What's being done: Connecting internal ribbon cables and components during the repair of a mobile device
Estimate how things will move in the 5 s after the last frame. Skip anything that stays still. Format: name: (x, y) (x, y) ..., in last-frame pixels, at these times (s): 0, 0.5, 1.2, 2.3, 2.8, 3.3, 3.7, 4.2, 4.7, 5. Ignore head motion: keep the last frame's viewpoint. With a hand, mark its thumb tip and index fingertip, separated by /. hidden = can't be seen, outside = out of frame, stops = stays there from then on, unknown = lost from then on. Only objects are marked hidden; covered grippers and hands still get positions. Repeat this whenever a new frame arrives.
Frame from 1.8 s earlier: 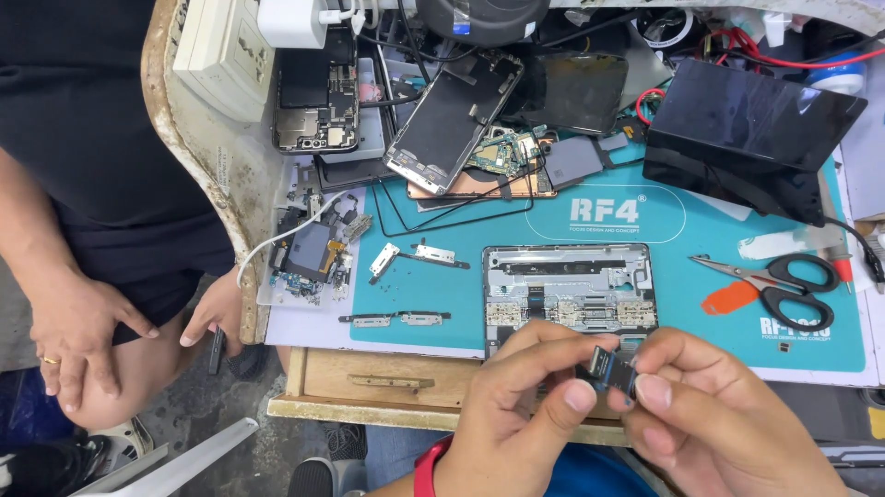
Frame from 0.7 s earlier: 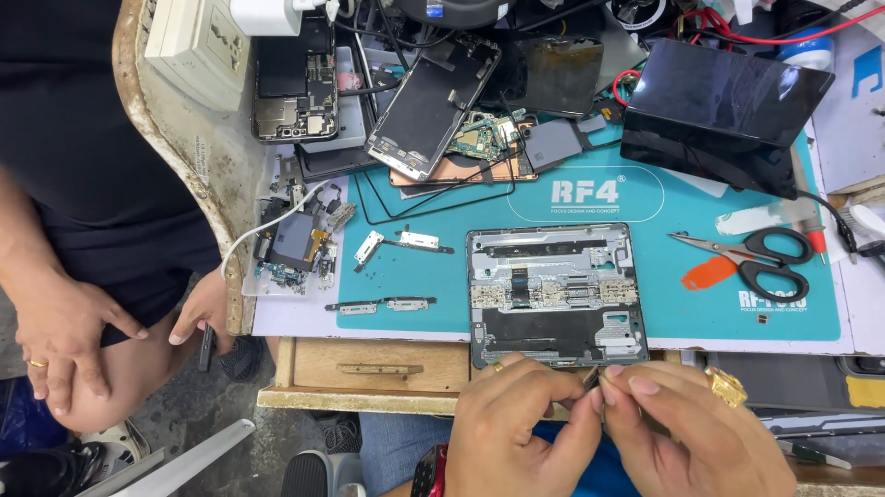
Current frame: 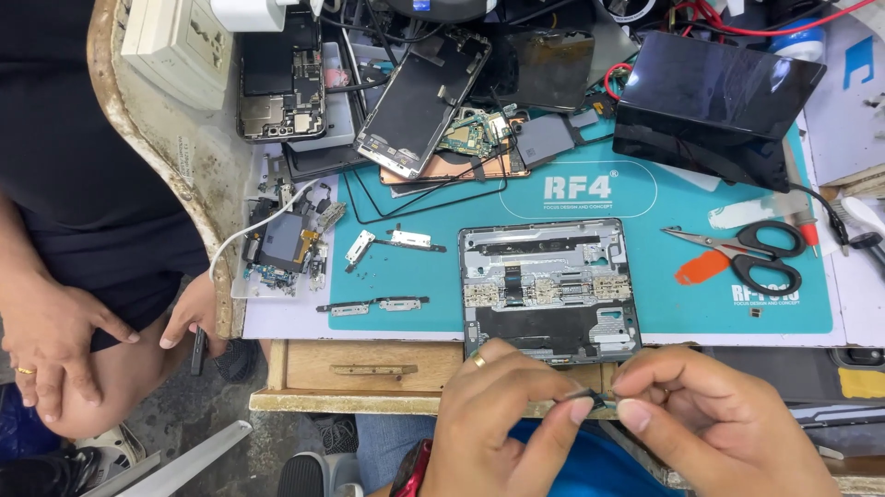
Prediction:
black flex ribbon cable: (597, 398) (589, 403) (450, 353) (589, 371) (572, 341) (579, 338) (576, 338) (564, 350) (575, 354) (581, 329)
left hand: (585, 395)/(575, 396) (583, 404)/(576, 409) (443, 355)/(449, 352) (545, 370)/(566, 375) (548, 362)/(551, 377) (557, 357)/(562, 374) (546, 351)/(562, 365) (536, 349)/(540, 363) (533, 331)/(543, 333) (512, 305)/(521, 300)
right hand: (625, 406)/(615, 385) (602, 405)/(601, 405) outside (605, 348)/(601, 369) (615, 332)/(580, 313) (580, 355)/(569, 328) (581, 351)/(566, 322) (591, 347)/(559, 303) (581, 350)/(566, 343) (590, 335)/(565, 305)

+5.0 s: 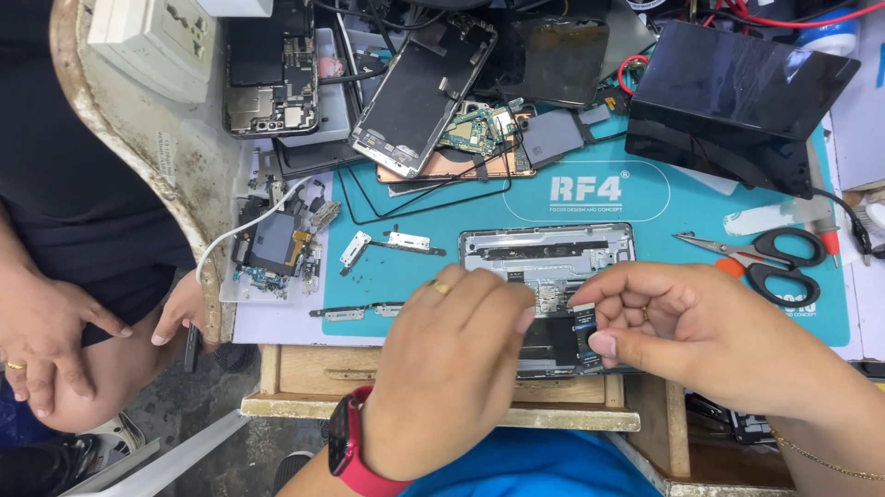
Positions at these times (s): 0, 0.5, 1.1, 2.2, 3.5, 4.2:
black flex ribbon cable: (586, 338) (587, 333) (585, 336) (577, 304) (572, 305) (568, 300)
left hand: (516, 319)/(526, 314) (548, 374)/(530, 356) (575, 363)/(562, 358) (524, 352)/(522, 356) (511, 360)/(516, 350) (538, 375)/(556, 320)
right hand: (596, 346)/(570, 312) (594, 341)/(574, 307) (591, 345)/(572, 311) (597, 314)/(589, 298) (574, 316)/(562, 290) (572, 314)/(563, 256)

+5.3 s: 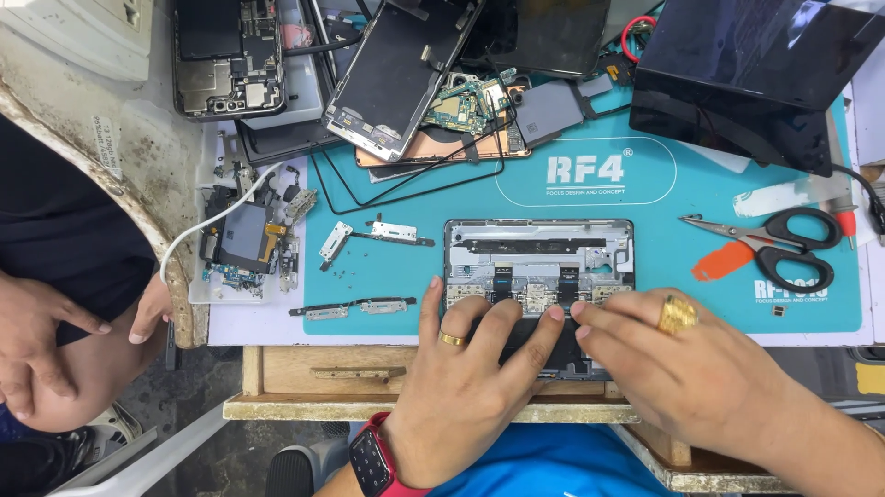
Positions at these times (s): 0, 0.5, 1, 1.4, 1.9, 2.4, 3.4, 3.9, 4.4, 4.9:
black strip with two silver plates: (353, 306) (353, 306) (353, 306) (353, 306) (410, 309) (515, 291) (527, 292) (528, 294) (525, 294) (557, 283)
left hand: (534, 348)/(556, 313) (535, 358)/(529, 335) (558, 360)/(560, 316) (555, 370)/(553, 334) (540, 367)/(545, 351) (563, 372)/(557, 317) (556, 378)/(532, 324) (557, 379)/(534, 323) (561, 380)/(545, 323) (561, 361)/(564, 315)
right hand: (606, 358)/(587, 330) (573, 389)/(594, 345) (595, 392)/(599, 319) (419, 310)/(422, 299) (463, 298)/(477, 316) (578, 291)/(581, 310) (581, 300)/(582, 309) (584, 295)/(585, 306) (585, 287)/(590, 302) (604, 283)/(608, 294)

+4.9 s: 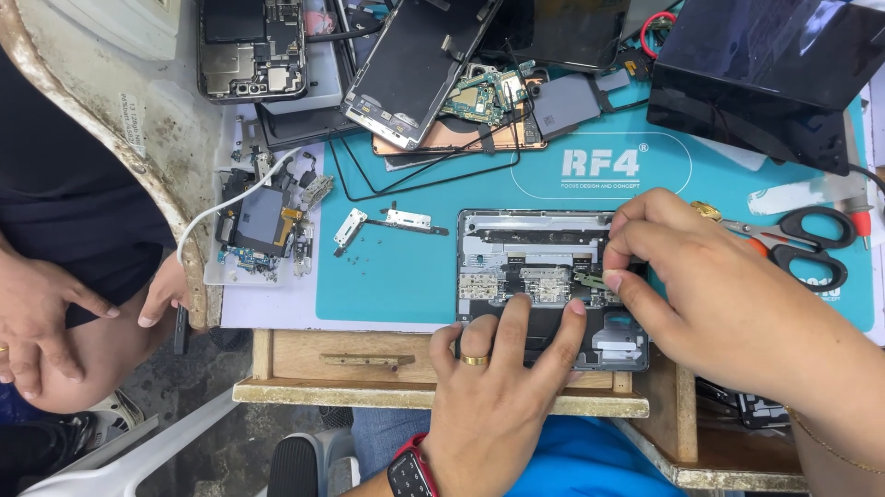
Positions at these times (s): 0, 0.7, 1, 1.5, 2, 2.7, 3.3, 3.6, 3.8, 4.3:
black strip with two silver plates: (570, 275) (576, 263) (576, 263) (576, 263) (564, 261) (559, 280) (557, 274) (559, 284) (561, 286) (551, 285)
left hand: (572, 352)/(578, 306) (574, 356)/(544, 326) (571, 353)/(541, 331) (538, 354)/(573, 307) (547, 347)/(574, 306) (558, 345)/(570, 308) (515, 277)/(539, 271) (530, 273)/(527, 278) (528, 279)/(530, 285) (514, 288)/(514, 285)
right hand: (618, 276)/(621, 287) (626, 346)/(620, 333) (619, 353)/(620, 339) (636, 321)/(610, 302) (630, 268)/(628, 262) (602, 288)/(607, 308) (602, 289)/(605, 304) stops

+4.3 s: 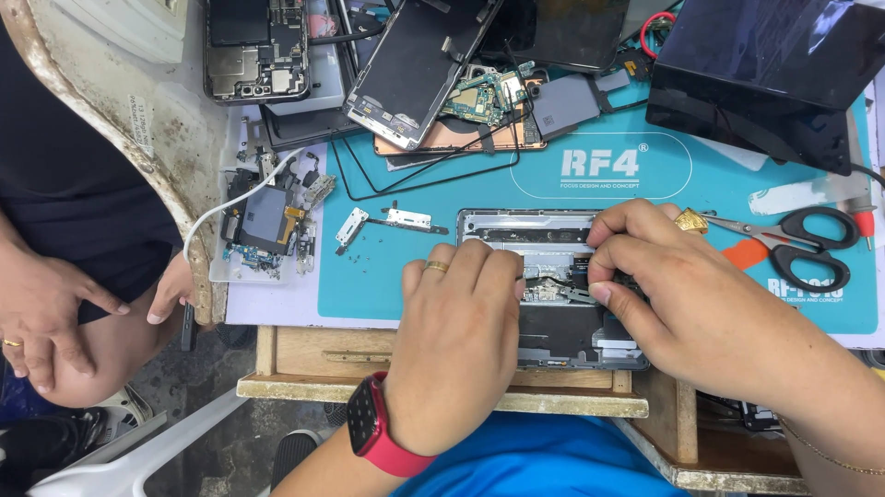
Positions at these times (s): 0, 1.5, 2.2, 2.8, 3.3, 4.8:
black strip with two silver plates: (550, 284) (578, 292) (580, 295) (569, 295) (553, 291) (560, 290)
left hand: (514, 287)/(514, 284) (560, 283)/(551, 293) (551, 280)/(567, 283) (529, 273)/(554, 277) (561, 365)/(550, 299) (558, 369)/(556, 301)
right hand: (600, 287)/(601, 303) (587, 366)/(621, 355) (587, 368)/(612, 345) (587, 366)/(614, 345) (585, 372)/(615, 343) (595, 373)/(606, 331)

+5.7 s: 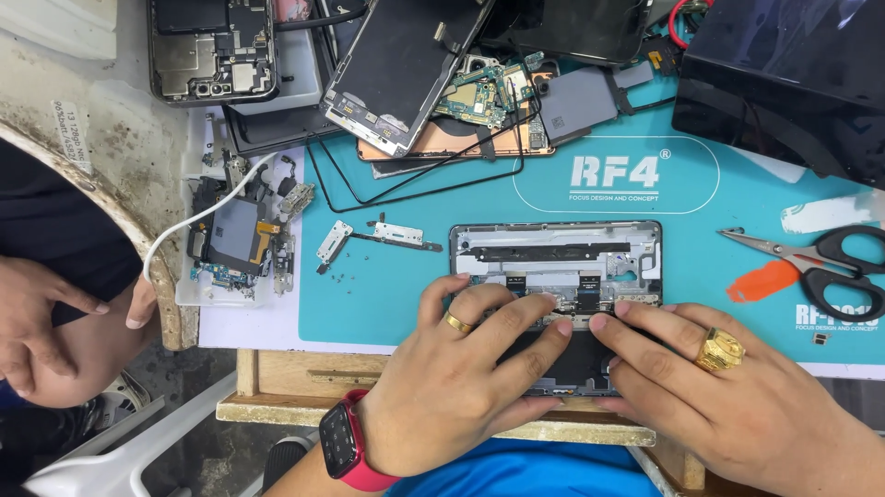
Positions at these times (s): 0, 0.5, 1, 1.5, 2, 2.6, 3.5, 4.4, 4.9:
black strip with two silver plates: (573, 319) (573, 320) (572, 320) (574, 331) (568, 345) (576, 345) (579, 350) (577, 339) hidden
left hand: (554, 403)/(562, 328) (561, 398)/(562, 327) (560, 401)/(561, 328) (563, 400)/(559, 333) (560, 400)/(551, 344) (556, 397)/(563, 327) (574, 431)/(586, 311) stops
right hand: (615, 408)/(620, 373) (609, 411)/(611, 366) (621, 363)/(625, 326) (615, 341)/(618, 332) (628, 373)/(624, 351) (602, 394)/(616, 372) (603, 354)/(599, 335) (616, 361)/(592, 338) (634, 369)/(589, 335)

